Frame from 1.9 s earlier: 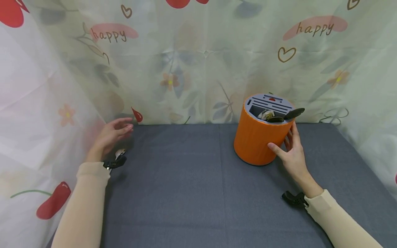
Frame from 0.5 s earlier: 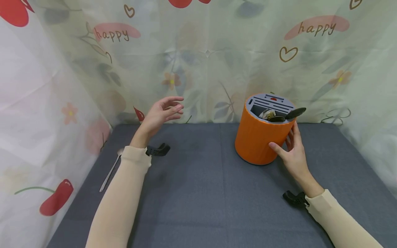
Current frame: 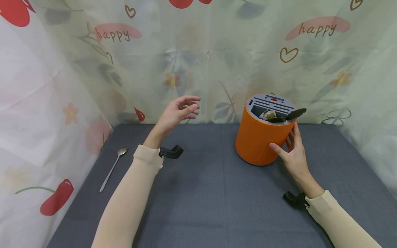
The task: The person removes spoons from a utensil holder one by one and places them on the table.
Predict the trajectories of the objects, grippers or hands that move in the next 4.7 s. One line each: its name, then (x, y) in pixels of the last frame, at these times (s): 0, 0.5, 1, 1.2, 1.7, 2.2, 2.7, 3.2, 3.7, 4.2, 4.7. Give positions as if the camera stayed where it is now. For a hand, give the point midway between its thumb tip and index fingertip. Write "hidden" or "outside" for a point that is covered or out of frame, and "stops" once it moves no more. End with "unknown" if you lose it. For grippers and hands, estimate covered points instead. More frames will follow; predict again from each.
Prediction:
white-handled spoon: hidden hidden hidden hidden hidden hidden hidden hidden (263, 109) (260, 103) (261, 101)
left hand: (199, 104) (208, 104) (224, 102) (231, 101) (249, 102) (260, 103) (265, 109) (266, 112) (265, 107) (262, 102) (259, 98)

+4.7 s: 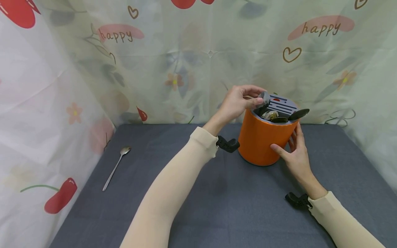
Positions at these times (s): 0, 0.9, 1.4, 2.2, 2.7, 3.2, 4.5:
white-handled spoon: (264, 101) (245, 87) (221, 85) (184, 108) (173, 117) (165, 121) (140, 146)
left hand: (262, 98) (234, 66) (211, 64) (177, 85) (167, 95) (159, 100) (145, 121)

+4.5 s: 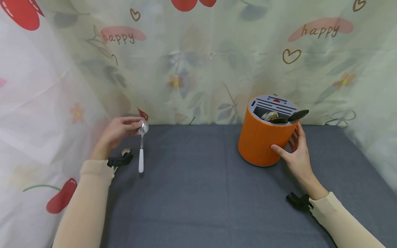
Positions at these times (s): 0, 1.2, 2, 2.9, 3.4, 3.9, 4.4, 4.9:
white-handled spoon: (141, 147) (131, 168) (133, 170) (132, 171) stops
left hand: (146, 122) (143, 144) (143, 147) (143, 150) (142, 150) (142, 150) (142, 150) (140, 148)

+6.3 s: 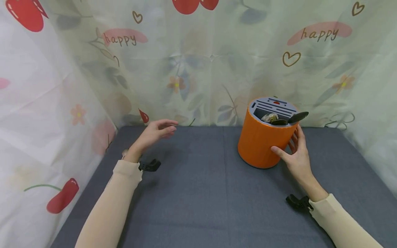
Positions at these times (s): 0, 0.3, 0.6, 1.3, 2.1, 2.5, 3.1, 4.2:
white-handled spoon: hidden hidden hidden hidden hidden hidden (267, 118) (266, 100)
left hand: (178, 126) (188, 122) (199, 119) (220, 111) (243, 105) (256, 106) (266, 113) (265, 94)

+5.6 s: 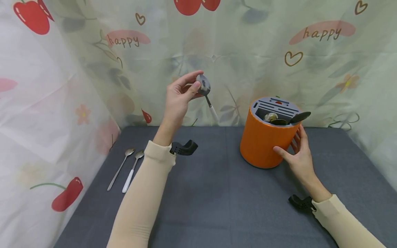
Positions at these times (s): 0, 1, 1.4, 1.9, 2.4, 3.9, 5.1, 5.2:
white-handled spoon: (208, 101) (168, 139) (155, 151) (146, 166) (145, 170) stops
left hand: (202, 80) (173, 114) (164, 125) (158, 140) (157, 147) (156, 149) (168, 135) (171, 134)

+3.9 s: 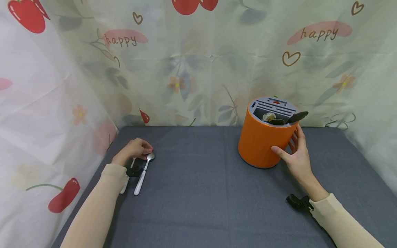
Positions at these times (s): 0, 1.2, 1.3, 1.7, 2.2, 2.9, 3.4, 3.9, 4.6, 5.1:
left hand: (154, 150) (166, 135) (169, 134) (179, 129) (196, 124) (220, 117) (238, 114) (252, 108) (266, 111) (269, 115)

